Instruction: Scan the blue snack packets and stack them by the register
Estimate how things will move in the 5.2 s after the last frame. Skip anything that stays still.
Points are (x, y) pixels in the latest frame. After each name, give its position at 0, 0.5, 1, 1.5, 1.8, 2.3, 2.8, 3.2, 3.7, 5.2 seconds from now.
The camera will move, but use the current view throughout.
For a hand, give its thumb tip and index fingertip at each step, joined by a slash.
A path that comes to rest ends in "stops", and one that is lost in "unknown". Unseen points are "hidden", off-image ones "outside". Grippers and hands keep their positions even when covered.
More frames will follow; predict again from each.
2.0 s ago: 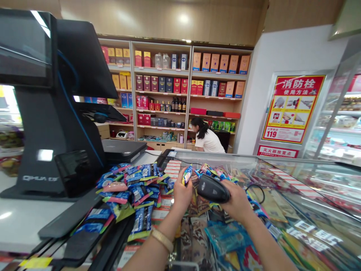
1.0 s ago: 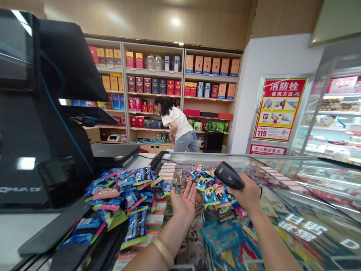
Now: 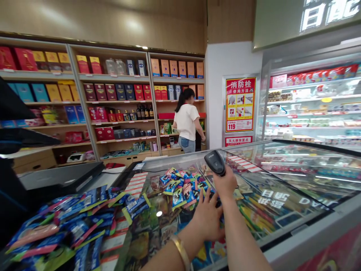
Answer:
black handheld barcode scanner: (215, 162) (209, 165) (203, 168) (199, 172) (186, 183) (180, 190) (183, 186) (188, 180) (188, 180) (183, 185)
blue snack packet with green ends: (219, 205) (203, 211) (195, 214) (153, 192) (147, 190) (150, 193) (138, 188) hidden hidden hidden
blue snack packet with green ends: hidden hidden hidden hidden hidden hidden hidden hidden (158, 203) (138, 187)
left hand: (229, 233)/(228, 204) (205, 234)/(210, 211) (194, 221)/(201, 208) (148, 186)/(157, 184) (143, 183)/(154, 182) (146, 182)/(152, 198) (144, 189)/(138, 187) (141, 200)/(143, 187) (172, 205)/(169, 198) (148, 185)/(147, 180)
right hand: (214, 169)/(218, 168) (208, 172)/(213, 171) (205, 175)/(208, 170) (200, 179)/(202, 172) (188, 188)/(188, 183) (184, 194)/(182, 191) (186, 192)/(184, 186) (191, 187)/(190, 180) (191, 186)/(189, 179) (185, 191)/(183, 183)

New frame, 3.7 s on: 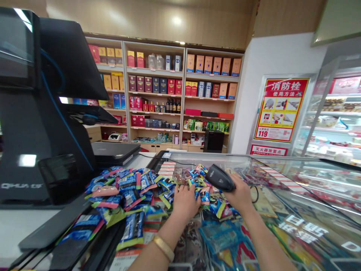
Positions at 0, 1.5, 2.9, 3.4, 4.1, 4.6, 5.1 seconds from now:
blue snack packet with green ends: (197, 193) (183, 173) (162, 198) (162, 198) (162, 198) (162, 198) hidden
blue snack packet with green ends: hidden hidden hidden (192, 195) (182, 173) (188, 174) (158, 165)
left hand: (201, 198)/(199, 190) (182, 173)/(181, 168) (193, 193)/(195, 182) (192, 198)/(192, 187) (189, 174)/(186, 173) (189, 175)/(188, 175) (162, 172)/(160, 162)
right hand: (223, 186)/(222, 177) (218, 189)/(216, 180) (221, 187)/(219, 180) (222, 187)/(221, 181) (219, 189)/(216, 183) (219, 189)/(216, 181) (222, 188)/(219, 180)

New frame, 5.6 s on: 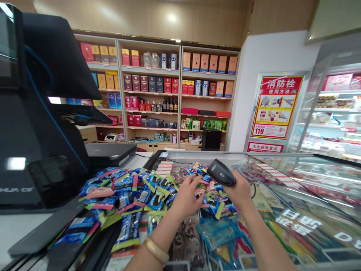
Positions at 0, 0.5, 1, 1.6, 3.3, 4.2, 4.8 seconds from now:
black handheld barcode scanner: (221, 173) (220, 173) (212, 179) (210, 181) (224, 172) (207, 183) (215, 179)
blue snack packet with pink ends: (200, 194) (196, 192) (181, 173) (182, 173) hidden hidden hidden
blue snack packet with green ends: hidden hidden (211, 204) (211, 204) (193, 178) (184, 173) (142, 171)
left hand: (201, 195)/(203, 177) (196, 197)/(201, 189) (184, 176)/(178, 165) (184, 178)/(180, 165) (192, 177)/(195, 178) (187, 178)/(184, 168) (149, 166)/(153, 166)
right hand: (224, 180)/(224, 176) (223, 180)/(223, 177) (216, 187)/(214, 182) (215, 189)/(211, 183) (226, 179)/(227, 175) (212, 189)/(210, 186) (218, 186)/(217, 177)

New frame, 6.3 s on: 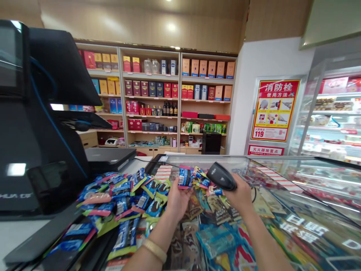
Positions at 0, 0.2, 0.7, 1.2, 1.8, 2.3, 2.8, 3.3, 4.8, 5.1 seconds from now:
black handheld barcode scanner: (221, 177) (209, 184) (204, 188) (212, 183) (218, 181) (225, 172) (235, 171) (235, 173) (216, 186) (216, 186)
blue snack packet with pink ends: (184, 178) (179, 176) (182, 179) (164, 170) (155, 189) stops
blue snack packet with pink ends: hidden hidden hidden hidden hidden (215, 190) (215, 190) (218, 204) (235, 236) (235, 236)
left hand: (180, 177)/(184, 179) (179, 175)/(180, 175) (187, 183)/(183, 173) (169, 171)/(171, 171) (159, 181)/(166, 177) (177, 175)/(178, 175) (200, 163)/(198, 164) (211, 171)/(207, 173) (183, 178)/(191, 180) (183, 178)/(191, 179)
right hand: (224, 184)/(223, 180) (214, 191)/(212, 185) (210, 196)/(207, 192) (215, 190)/(214, 183) (219, 188)/(218, 180) (228, 178)/(229, 173) (240, 178)/(239, 172) (240, 180)/(240, 175) (220, 191)/(217, 186) (220, 191)/(217, 187)

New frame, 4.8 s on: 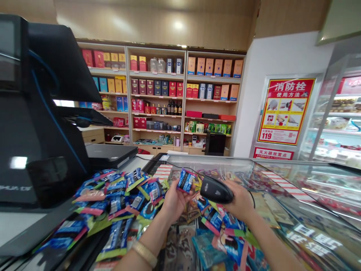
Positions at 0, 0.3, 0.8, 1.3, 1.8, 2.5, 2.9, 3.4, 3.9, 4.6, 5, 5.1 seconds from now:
black handheld barcode scanner: (216, 190) (215, 191) (221, 187) (224, 184) (224, 183) (225, 183) (215, 190) (217, 188) (222, 183) (223, 183) (222, 186) (220, 187)
blue snack packet with pink ends: (186, 181) (187, 181) (150, 173) (155, 181) stops
blue snack packet with pink ends: hidden hidden hidden hidden (203, 201) (195, 189) (187, 180) (178, 179) (172, 187) hidden hidden hidden
blue snack packet with pink ends: hidden hidden hidden hidden (214, 221) (214, 221) (214, 221) (214, 221) (214, 221) (205, 210) (192, 183) (191, 183)
left hand: (181, 180)/(189, 182) (181, 179)/(189, 181) (149, 172)/(156, 167) (148, 176)/(164, 171) (198, 213)/(206, 195) (191, 185)/(193, 194) (181, 181)/(184, 177) (178, 183)/(176, 182) (184, 184)/(186, 183) (205, 219)/(208, 195) (194, 191)/(190, 174) (192, 191)/(190, 174)
right hand: (220, 196)/(217, 190) (220, 196)/(217, 191) (226, 193)/(222, 187) (228, 190)/(226, 186) (228, 189)/(227, 186) (229, 189)/(227, 185) (222, 196)/(217, 189) (223, 195)/(220, 189) (227, 190)/(225, 186) (227, 190)/(226, 185) (226, 193)/(224, 188) (226, 194)/(222, 188)

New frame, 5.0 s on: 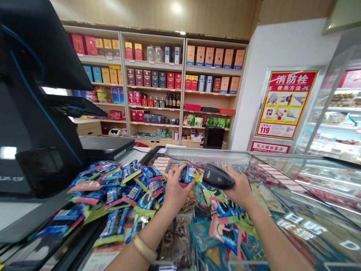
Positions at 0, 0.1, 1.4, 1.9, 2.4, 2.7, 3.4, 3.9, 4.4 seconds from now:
black handheld barcode scanner: (218, 177) (216, 178) (224, 171) (224, 171) (224, 172) (214, 180) (212, 180) (220, 174) (225, 171)
blue snack packet with pink ends: (188, 175) (187, 174) (173, 184) (173, 184) hidden hidden hidden hidden hidden
blue snack packet with pink ends: (227, 235) (227, 235) (227, 235) (231, 231) (183, 169) (179, 169) (174, 167) (170, 174) (170, 174)
left hand: (190, 182)/(186, 165) (188, 182)/(186, 165) (223, 241)/(228, 206) (226, 228)/(226, 235) (188, 173)/(183, 180) (187, 176)/(180, 180) (180, 172)/(178, 177) (177, 175)/(178, 173) (216, 233)/(233, 212)
right hand: (222, 183)/(219, 179) (221, 185)/(218, 179) (228, 179)/(226, 174) (227, 179)/(227, 174) (227, 179)/(226, 176) (219, 186)/(216, 182) (217, 186)/(215, 183) (224, 181)/(222, 177) (229, 178)/(229, 175)

